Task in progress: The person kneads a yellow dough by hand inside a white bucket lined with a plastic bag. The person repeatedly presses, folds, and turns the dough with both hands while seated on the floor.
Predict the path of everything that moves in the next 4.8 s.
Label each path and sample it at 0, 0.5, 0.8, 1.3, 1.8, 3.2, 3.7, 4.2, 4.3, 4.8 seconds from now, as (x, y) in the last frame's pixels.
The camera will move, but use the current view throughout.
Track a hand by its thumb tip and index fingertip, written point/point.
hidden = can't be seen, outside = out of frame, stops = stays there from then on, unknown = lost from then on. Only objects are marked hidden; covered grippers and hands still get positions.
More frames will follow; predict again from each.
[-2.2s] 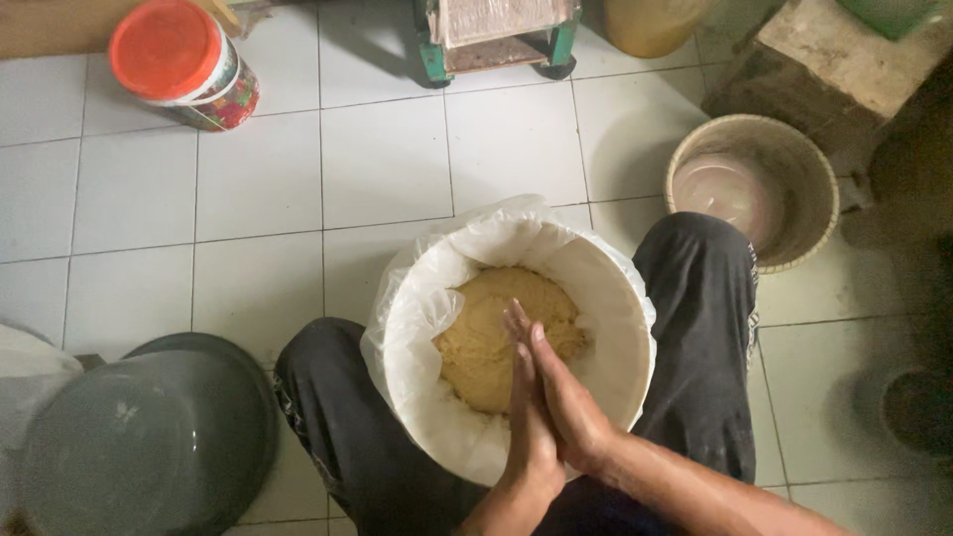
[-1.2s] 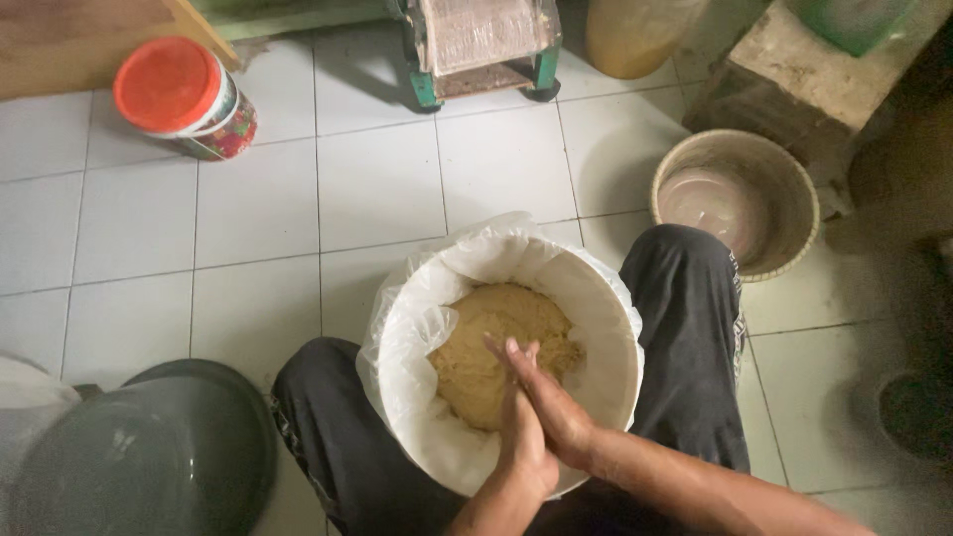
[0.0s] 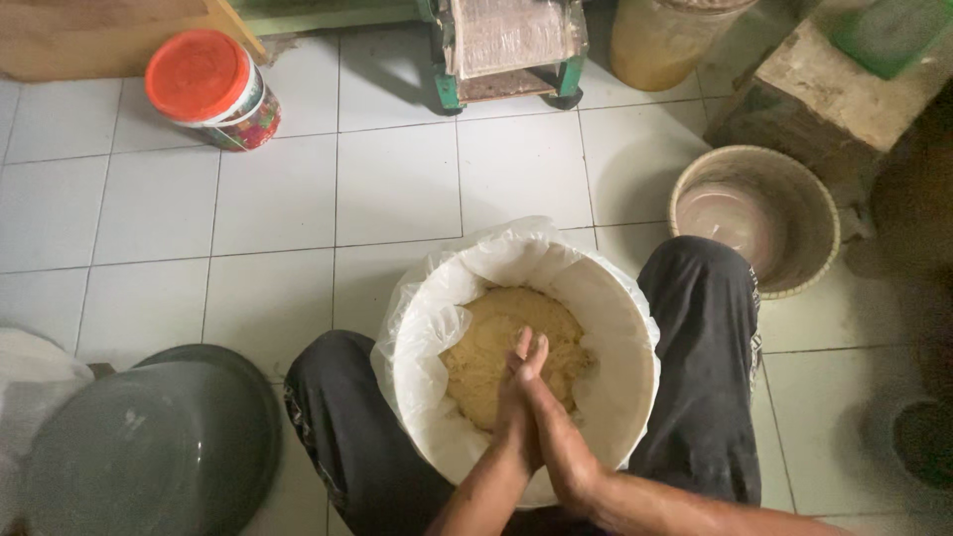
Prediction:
left hand: (526, 345)/(532, 340) (571, 396)/(553, 355) (545, 392)/(535, 343) (557, 396)/(543, 363) (561, 410)/(558, 389) (486, 346)/(526, 333) (529, 363)/(531, 344) (553, 384)/(549, 343) (565, 393)/(549, 347) (518, 346)/(530, 343)
right hand: (528, 368)/(513, 354) (527, 325)/(531, 314) (498, 399)/(522, 339) (464, 454)/(471, 426) (469, 430)/(500, 416) (505, 354)/(471, 376) (516, 347)/(496, 363) (531, 343)/(522, 354) (535, 333)/(526, 355) (525, 341)/(504, 324)

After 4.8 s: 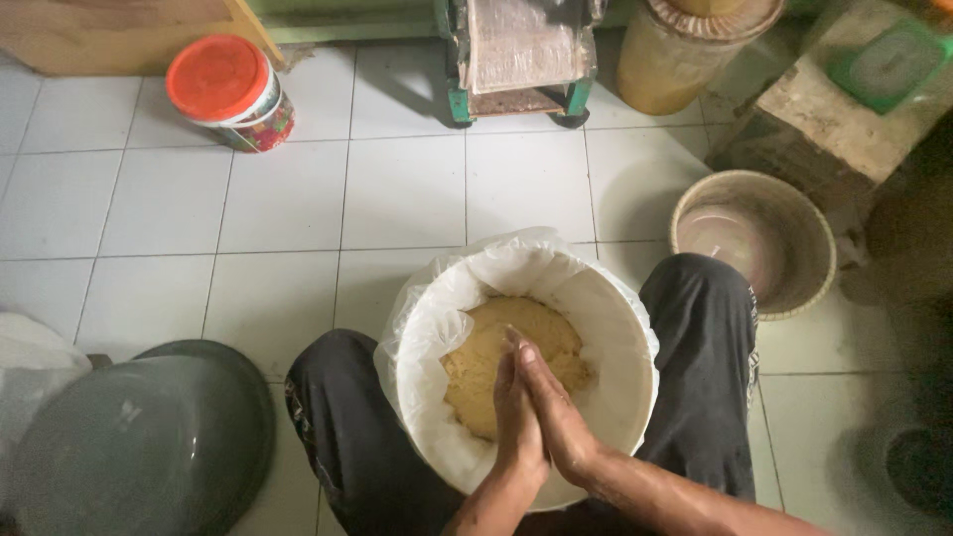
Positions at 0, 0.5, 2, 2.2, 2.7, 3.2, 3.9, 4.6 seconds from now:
left hand: (520, 356)/(530, 355) (533, 361)/(539, 351) (558, 354)/(512, 312) (640, 425)/(565, 356) (615, 398)/(603, 398) (567, 373)/(561, 365) (500, 344)/(509, 328) (528, 358)/(527, 343)
right hand: (529, 350)/(507, 334) (535, 322)/(508, 324) (532, 406)/(506, 356) (503, 410)/(474, 349) (471, 338)/(481, 314) (505, 422)/(491, 399) (512, 366)/(492, 357) (532, 326)/(505, 318)

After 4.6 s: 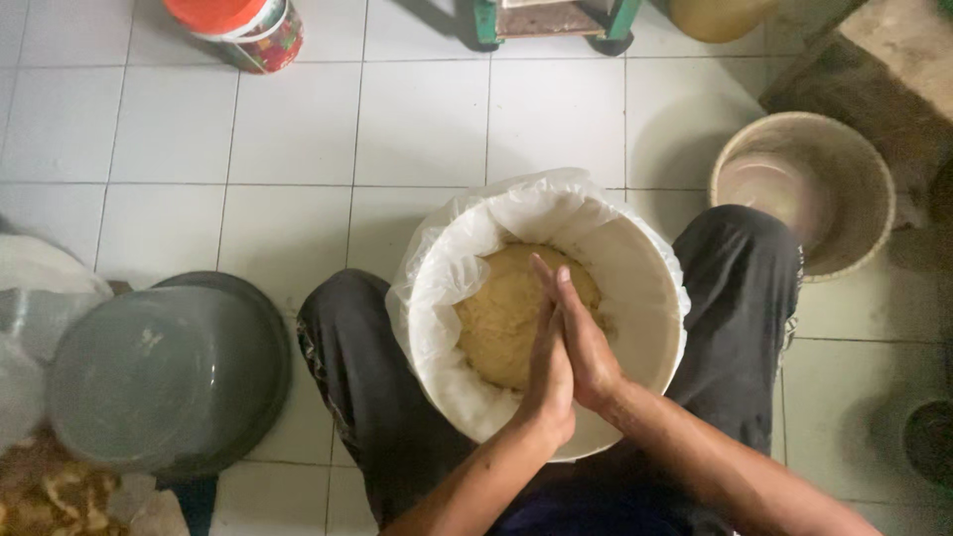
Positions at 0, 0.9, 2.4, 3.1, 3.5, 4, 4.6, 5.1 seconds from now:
left hand: (551, 308)/(549, 291) (495, 297)/(573, 289) (539, 331)/(541, 300) (487, 293)/(526, 283) (522, 293)/(559, 283) (586, 340)/(553, 296) (566, 322)/(588, 331) (588, 342)/(538, 276)
right hand: (560, 276)/(529, 265) (632, 296)/(576, 241) (505, 404)/(528, 322) (550, 313)/(560, 289) (542, 318)/(505, 324) (547, 308)/(520, 308) (587, 274)/(540, 312) (594, 265)/(565, 256)

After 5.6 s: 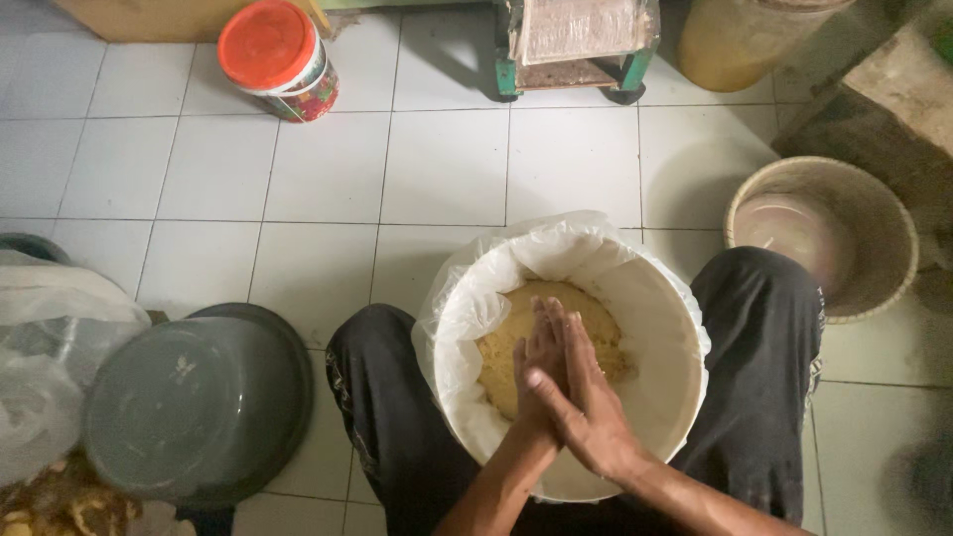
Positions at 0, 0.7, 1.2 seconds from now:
left hand: (589, 350)/(556, 308) (601, 382)/(568, 332) (618, 412)/(584, 347)
right hand: (534, 374)/(571, 310) (517, 452)/(556, 361) (502, 502)/(528, 383)

